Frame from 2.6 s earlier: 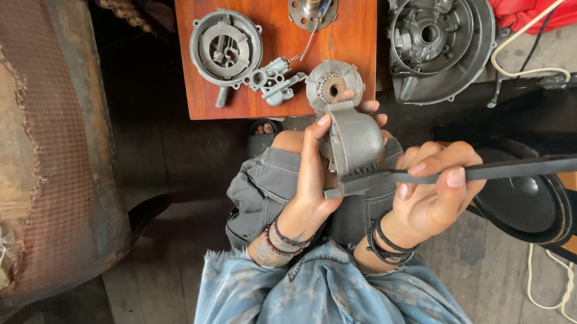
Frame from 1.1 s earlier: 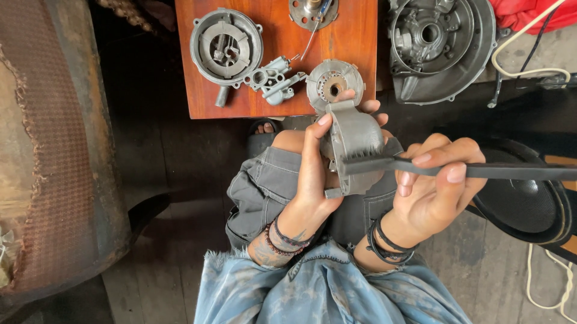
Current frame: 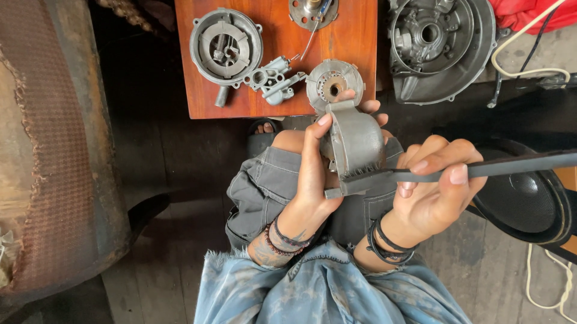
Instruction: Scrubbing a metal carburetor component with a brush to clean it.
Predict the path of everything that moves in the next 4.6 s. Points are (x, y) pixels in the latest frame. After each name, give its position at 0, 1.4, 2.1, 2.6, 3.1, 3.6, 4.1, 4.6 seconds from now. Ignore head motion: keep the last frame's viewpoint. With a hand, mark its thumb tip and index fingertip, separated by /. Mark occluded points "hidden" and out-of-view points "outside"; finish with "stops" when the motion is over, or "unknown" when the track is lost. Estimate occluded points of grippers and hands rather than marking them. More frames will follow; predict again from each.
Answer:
right hand: (456, 163)/(423, 174) (455, 164)/(421, 169) (454, 161)/(420, 167) (450, 167)/(419, 175) (453, 166)/(420, 177) (457, 165)/(422, 170) (455, 164)/(419, 162) (452, 164)/(421, 173)

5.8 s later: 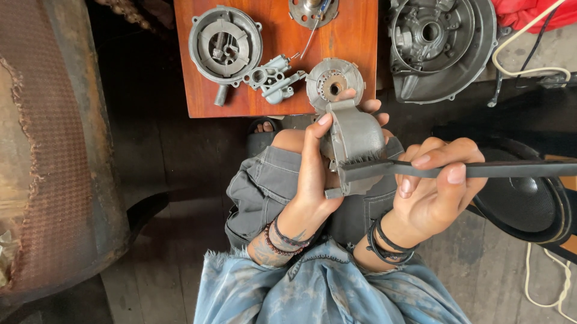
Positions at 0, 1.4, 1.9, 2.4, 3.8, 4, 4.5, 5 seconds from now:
right hand: (457, 164)/(423, 168) (453, 162)/(422, 165) (452, 161)/(421, 163) (455, 164)/(423, 175) (452, 165)/(423, 174) (451, 167)/(421, 179) (449, 167)/(417, 180) (448, 168)/(418, 183)

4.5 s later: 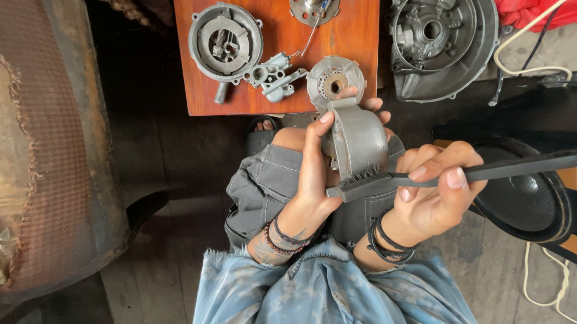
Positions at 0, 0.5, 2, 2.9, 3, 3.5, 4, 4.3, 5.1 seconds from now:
right hand: (452, 167)/(419, 180) (451, 168)/(420, 182) (460, 167)/(426, 173) (440, 173)/(412, 176) (441, 176)/(406, 184) (441, 173)/(409, 175) (456, 171)/(419, 173) (445, 179)/(406, 184) (449, 173)/(411, 178)

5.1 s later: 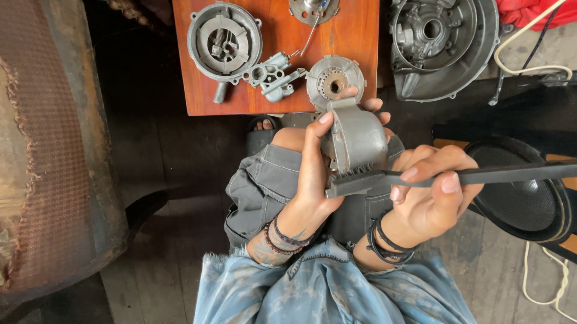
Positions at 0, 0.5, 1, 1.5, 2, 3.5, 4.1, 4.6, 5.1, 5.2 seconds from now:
right hand: (448, 173)/(410, 179) (447, 174)/(412, 180) (447, 175)/(412, 179) (447, 174)/(411, 181) (444, 175)/(411, 185) (448, 171)/(413, 177) (448, 170)/(417, 175) (450, 167)/(420, 169) (445, 170)/(414, 180) (445, 169)/(417, 175)

